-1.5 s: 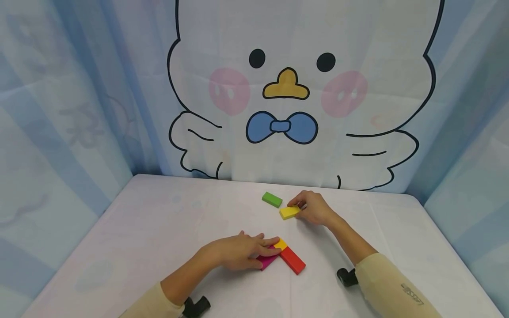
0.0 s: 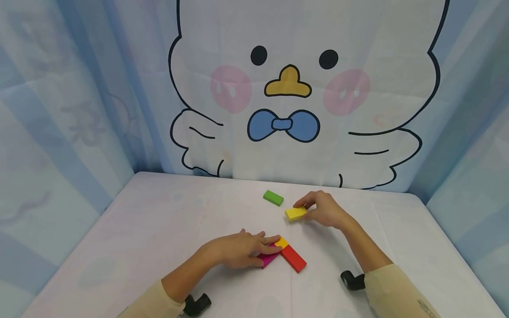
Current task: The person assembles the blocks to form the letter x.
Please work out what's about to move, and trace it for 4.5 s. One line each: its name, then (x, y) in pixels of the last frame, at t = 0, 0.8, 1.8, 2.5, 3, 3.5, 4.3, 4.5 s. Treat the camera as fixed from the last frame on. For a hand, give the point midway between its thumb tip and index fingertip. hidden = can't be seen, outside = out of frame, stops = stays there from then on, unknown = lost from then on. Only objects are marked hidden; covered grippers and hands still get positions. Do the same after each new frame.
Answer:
yellow rectangular block: (296, 213) (296, 219) (299, 220) (297, 226) (296, 233) stops
right hand: (300, 210) (300, 216) (303, 217) (300, 223) (298, 229) stops

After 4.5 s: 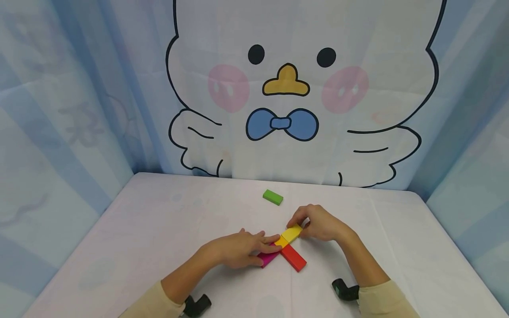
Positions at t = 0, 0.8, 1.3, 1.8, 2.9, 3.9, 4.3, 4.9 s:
right hand: (294, 230) (293, 231) (293, 231) (292, 231) (295, 222) (292, 249) stops

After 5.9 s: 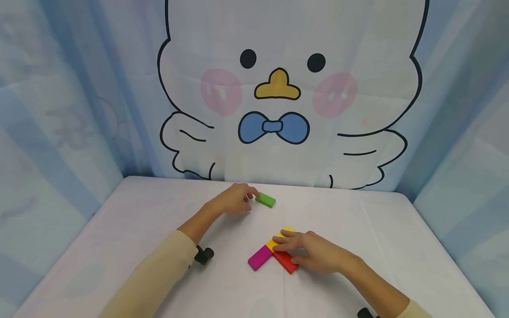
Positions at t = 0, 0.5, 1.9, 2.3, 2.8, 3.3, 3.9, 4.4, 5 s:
green rectangular block: (266, 200) (266, 200) (266, 201) (266, 202) (264, 206) (261, 209) (256, 212) (257, 222) (259, 230)
left hand: (257, 202) (262, 196) (268, 198) (269, 200) (266, 204) (263, 207) (258, 211) (259, 221) (262, 228)

